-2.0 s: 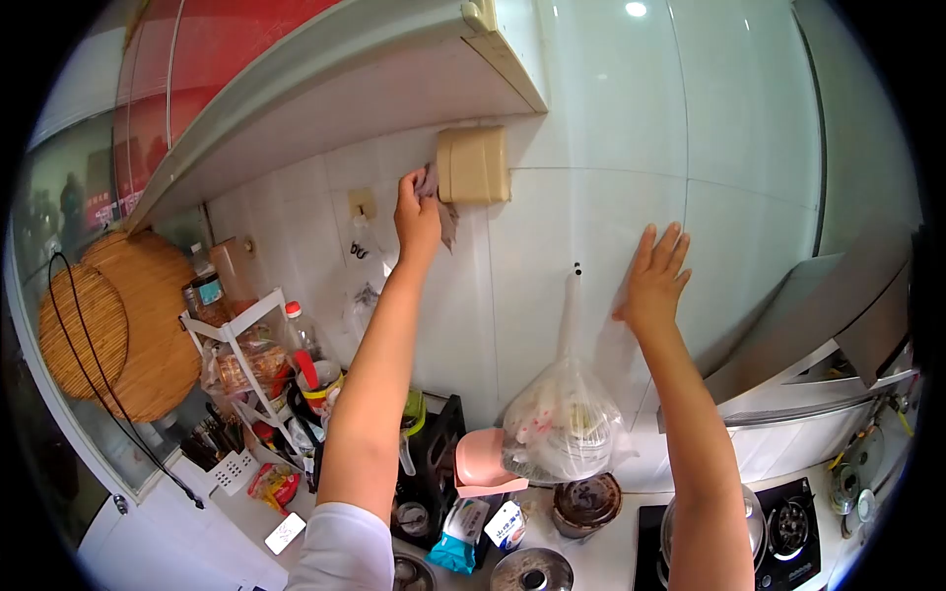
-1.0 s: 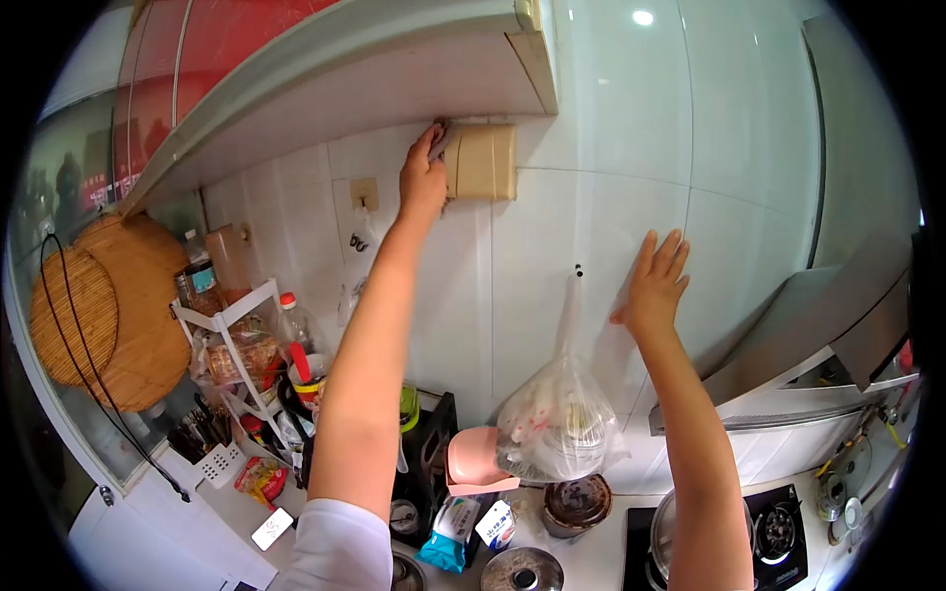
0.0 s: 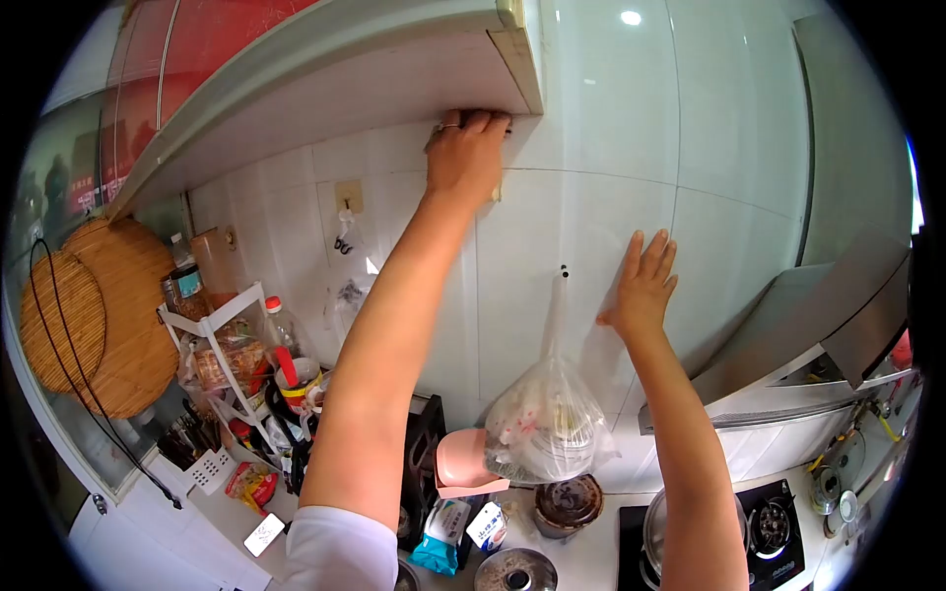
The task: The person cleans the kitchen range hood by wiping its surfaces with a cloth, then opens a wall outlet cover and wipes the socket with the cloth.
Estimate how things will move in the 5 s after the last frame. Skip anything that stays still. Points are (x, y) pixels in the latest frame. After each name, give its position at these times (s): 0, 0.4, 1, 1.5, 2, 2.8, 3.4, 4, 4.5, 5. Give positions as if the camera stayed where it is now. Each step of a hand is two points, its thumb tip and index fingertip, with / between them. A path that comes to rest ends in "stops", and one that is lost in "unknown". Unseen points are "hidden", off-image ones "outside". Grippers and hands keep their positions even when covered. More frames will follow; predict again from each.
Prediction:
gray cleaning cloth: (421, 177) (427, 197) (435, 225) (492, 222) (468, 236) (422, 188) (417, 185) (449, 144) (434, 154) (425, 203)
beige hinged outlet cover: (495, 174) (495, 174) (495, 174) (495, 174) (495, 174) (451, 138) (443, 137) (454, 125) (451, 131) (450, 136)
left hand: (489, 140)/(503, 122) (445, 150)/(446, 128) (423, 221)/(408, 191) (484, 253)/(502, 220) (457, 223)/(441, 194) (423, 196)/(408, 158) (422, 200)/(404, 159) (459, 174)/(470, 149) (434, 184)/(445, 156) (423, 229)/(420, 199)
right hand: (604, 318)/(644, 233) (604, 318)/(642, 235) (605, 320)/(642, 234) (604, 320)/(641, 234) (605, 321)/(641, 234) (604, 321)/(643, 233) (504, 208)/(504, 163) (499, 169)/(505, 140) (491, 166)/(502, 141) (487, 165)/(497, 142)

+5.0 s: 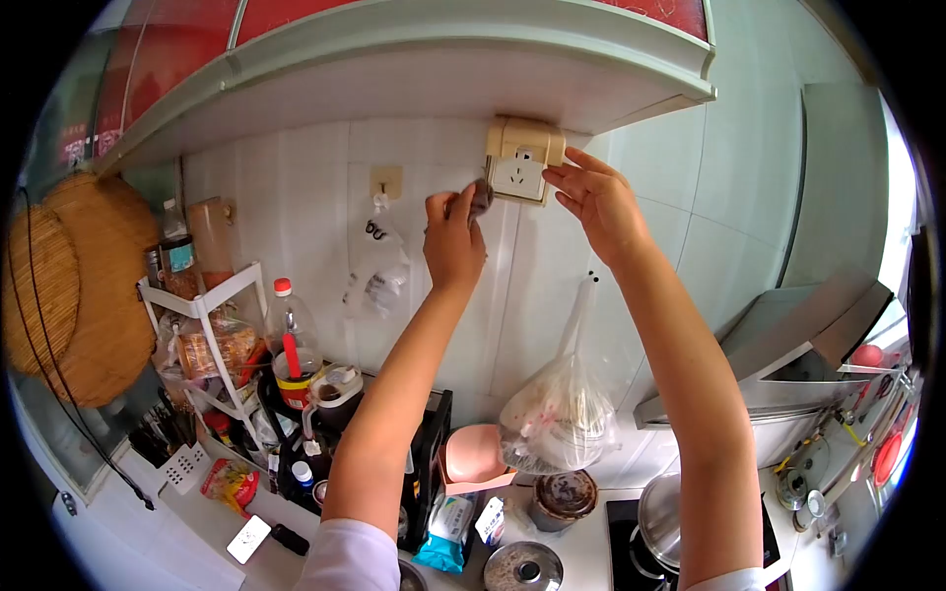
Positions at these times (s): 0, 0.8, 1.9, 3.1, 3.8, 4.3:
gray cleaning cloth: (480, 198) (491, 168) (522, 161) (519, 154) (515, 176) (480, 164)
left hand: (474, 223)/(477, 193) (489, 202)/(494, 166) (513, 183)/(519, 161) (521, 186)/(524, 167) (525, 205)/(531, 174) (508, 190)/(507, 158)

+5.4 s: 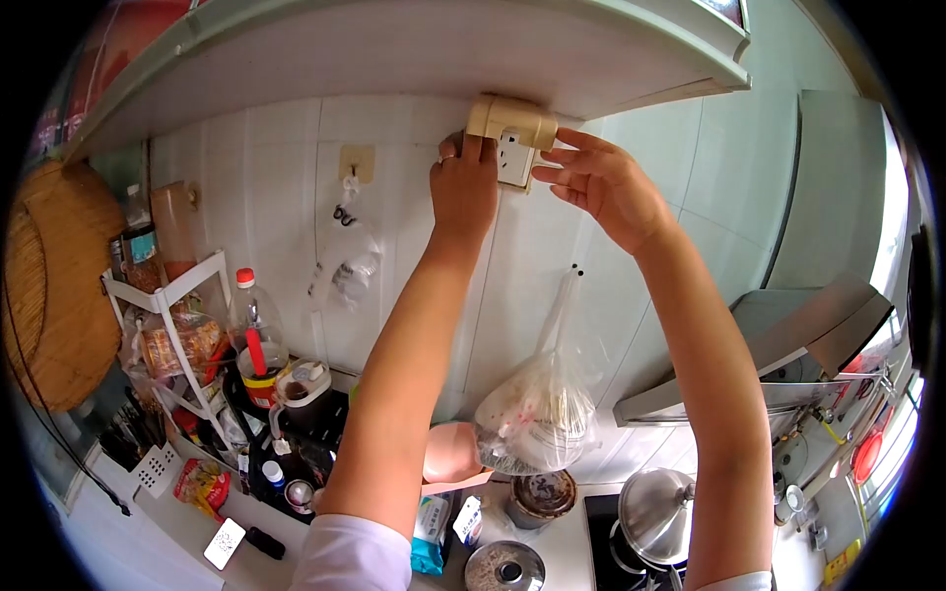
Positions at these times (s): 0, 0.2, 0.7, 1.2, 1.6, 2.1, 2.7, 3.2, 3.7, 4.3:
gray cleaning cloth: (455, 142) (468, 150) (493, 188) (497, 182) (496, 165) (498, 160) (499, 186) (495, 175) (500, 171) (501, 160)
left hand: (480, 164)/(482, 134) (478, 182)/(481, 149) (501, 214)/(511, 179) (512, 207)/(515, 172) (499, 190)/(505, 155) (513, 196)/(530, 161) (508, 219)/(529, 186) (502, 209)/(522, 174) (518, 203)/(529, 166) (528, 185)/(538, 152)

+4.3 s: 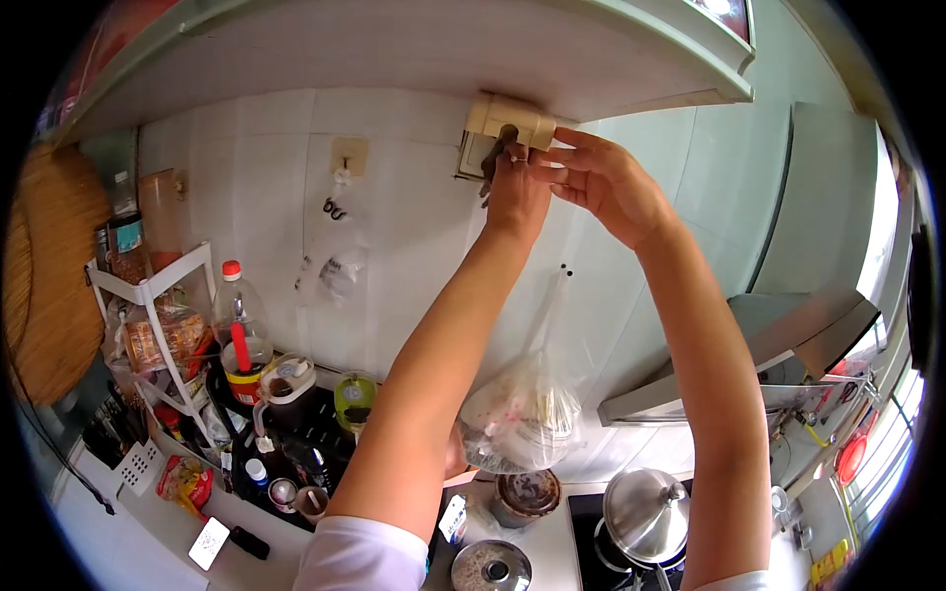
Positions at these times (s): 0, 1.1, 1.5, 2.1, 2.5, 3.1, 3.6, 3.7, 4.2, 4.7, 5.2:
gray cleaning cloth: (495, 158) (457, 188) (462, 109) (451, 133) (470, 137) (495, 172) (478, 165) (495, 159) (459, 171) (458, 167) (496, 155)
left hand: (521, 184)/(532, 152) (469, 223)/(489, 189) (467, 154)/(469, 115) (487, 158)/(488, 125) (508, 154)/(508, 135) (512, 207)/(526, 179) (501, 187)/(512, 153) (506, 187)/(518, 156) (477, 198)/(480, 160) (507, 165)/(508, 134) (518, 182)/(523, 153)

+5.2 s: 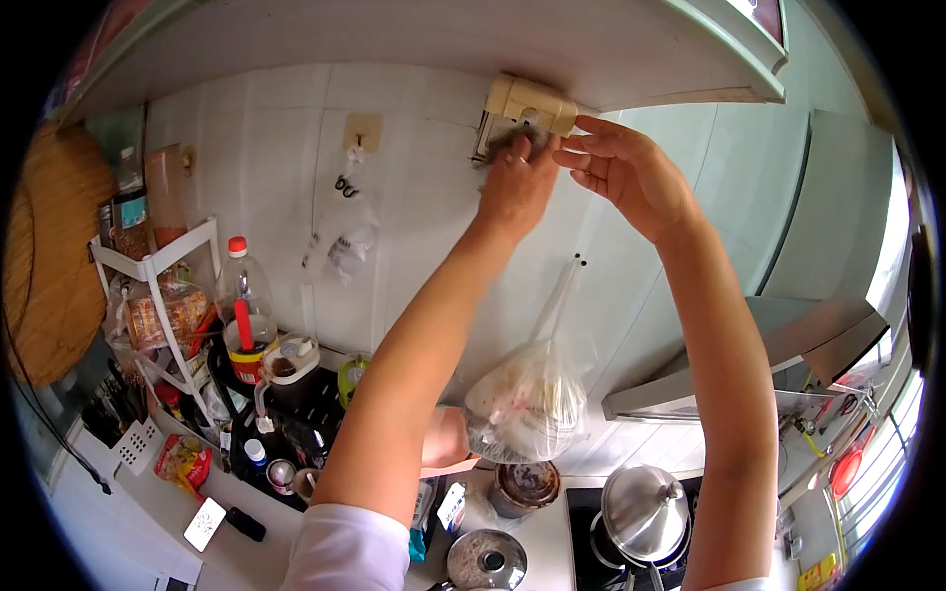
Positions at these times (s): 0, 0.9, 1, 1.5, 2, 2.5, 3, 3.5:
gray cleaning cloth: (514, 139) (488, 145) (467, 146) (474, 158) (470, 163) (479, 152) (499, 150) (509, 155)
left hand: (536, 167)/(543, 138) (501, 180)/(516, 143) (491, 177)/(498, 136) (501, 189)/(508, 148) (496, 191)/(501, 150) (503, 181)/(511, 138) (513, 181)/(524, 145) (525, 183)/(525, 152)

